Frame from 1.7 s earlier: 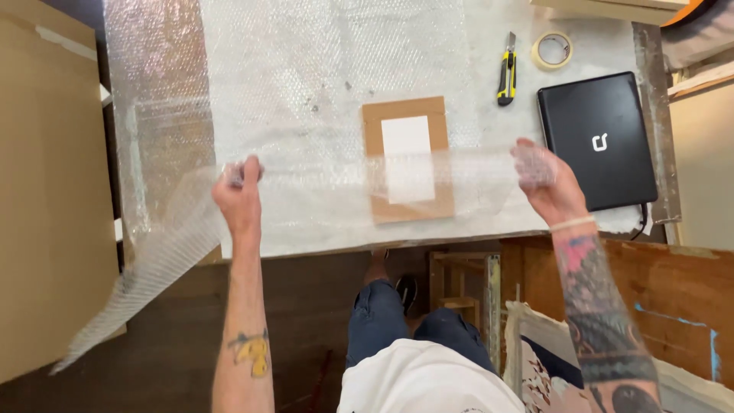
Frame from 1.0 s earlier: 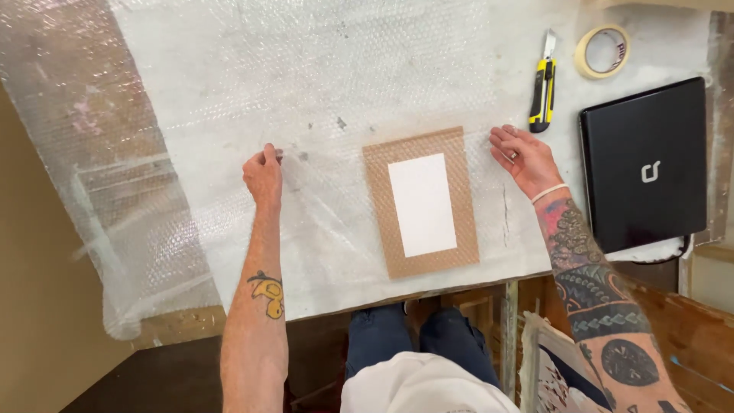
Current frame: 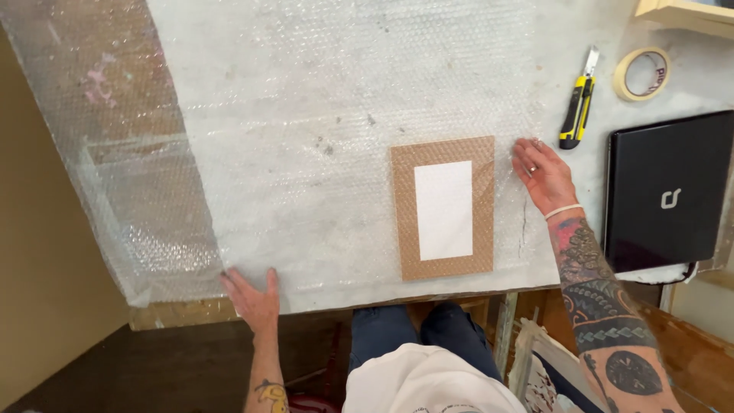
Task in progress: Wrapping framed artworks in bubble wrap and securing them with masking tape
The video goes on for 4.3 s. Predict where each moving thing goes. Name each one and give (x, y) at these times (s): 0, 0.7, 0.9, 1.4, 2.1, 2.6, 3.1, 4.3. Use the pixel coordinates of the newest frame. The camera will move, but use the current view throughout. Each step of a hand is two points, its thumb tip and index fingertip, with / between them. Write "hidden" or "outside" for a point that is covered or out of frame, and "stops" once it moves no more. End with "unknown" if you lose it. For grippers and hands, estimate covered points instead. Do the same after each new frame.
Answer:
clear bubble wrap sheet: (292, 143) (295, 146) (294, 146) (294, 144) (294, 140) (294, 142) (300, 139) (311, 162)
left hand: (274, 270)/(229, 266) (270, 259)/(232, 248) (303, 247)/(271, 223) (293, 267)/(258, 255) (295, 259)/(260, 245) (354, 193)/(345, 161) (384, 149)/(387, 122) (361, 229)/(350, 198)
right hand: (527, 149)/(532, 140) (531, 148)/(534, 141) (531, 147)/(534, 141) (532, 146)/(533, 139) (531, 144)/(534, 138) (531, 140)/(535, 133) (526, 141)/(535, 132) (602, 298)/(608, 296)

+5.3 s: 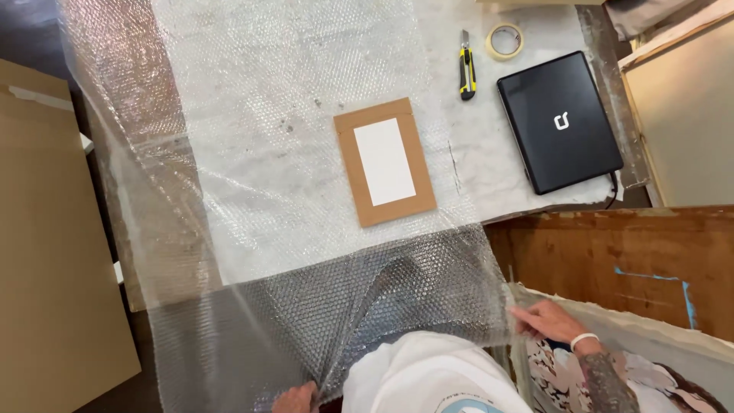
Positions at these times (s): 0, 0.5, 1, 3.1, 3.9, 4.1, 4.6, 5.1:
clear bubble wrap sheet: (270, 172) (273, 173) (273, 157) (268, 149) stops
wood-framed black artwork with pink drawing: outside outside outside (537, 153) (339, 224) (325, 227) (279, 233) (295, 227)
right hand: (509, 310)/(519, 336) (504, 336)/(515, 341) (514, 286)/(511, 289) (549, 122)/(539, 111) (358, 286)/(353, 274) (349, 291)/(343, 275) (334, 277)/(338, 273) unknown

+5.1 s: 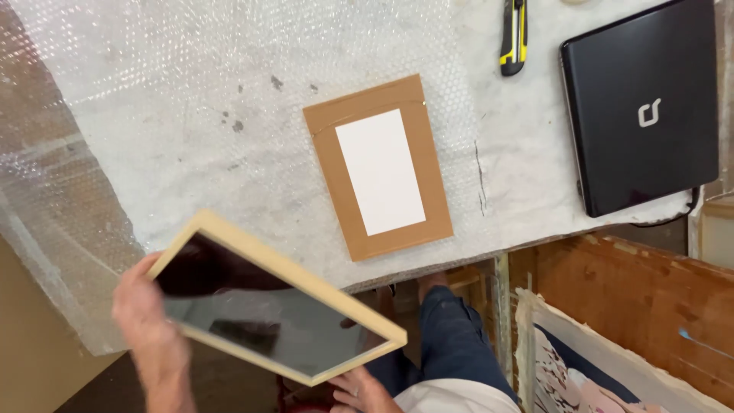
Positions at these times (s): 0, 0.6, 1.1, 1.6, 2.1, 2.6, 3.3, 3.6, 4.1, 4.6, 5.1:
wood-framed black artwork with pink drawing: (264, 304) (385, 176) (388, 177) (385, 178) (385, 178) (384, 178) (384, 172) (387, 169) (384, 170) (378, 169) (377, 173)
left hand: (142, 271)/(163, 251) (372, 97)/(359, 92) (372, 99)/(362, 95) (367, 103)/(356, 98) (368, 103)/(357, 98) (372, 109)/(357, 98) (369, 202)/(339, 198) (369, 201)/(334, 200) (372, 202)/(334, 200) (362, 201)/(330, 201) (363, 206)/(329, 204)

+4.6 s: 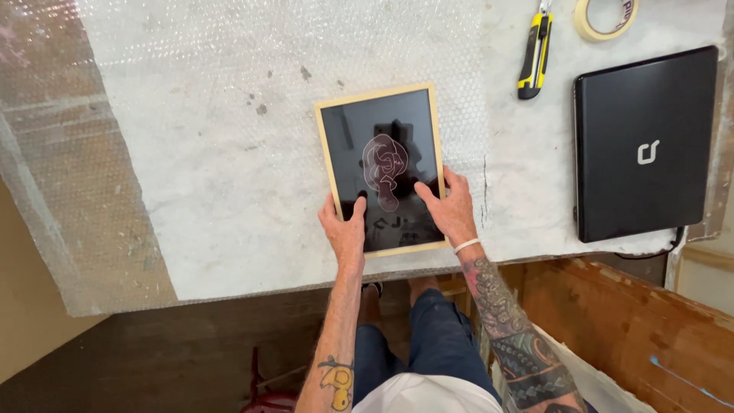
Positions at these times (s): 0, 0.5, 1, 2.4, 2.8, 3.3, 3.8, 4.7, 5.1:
clear bubble wrap sheet: (239, 140) (239, 140) (239, 140) (240, 242) (242, 236) (219, 154) (232, 101) (221, 82) (221, 73)
left hand: (366, 199)/(334, 195) (367, 203)/(333, 197) (366, 210)/(333, 202) (313, 323)/(333, 317) (282, 345)/(300, 333) (129, 279)/(134, 291) (199, 126)/(191, 133) (364, 121)/(363, 101) (325, 123)/(314, 101)
right hand: (414, 185)/(442, 170) (413, 190)/(443, 174) (413, 197)/(443, 181) (475, 375)/(479, 351) (526, 403)/(520, 353) (582, 223)/(572, 204) (500, 103)/(507, 108) (477, 98)/(484, 97) (501, 109)/(510, 102)

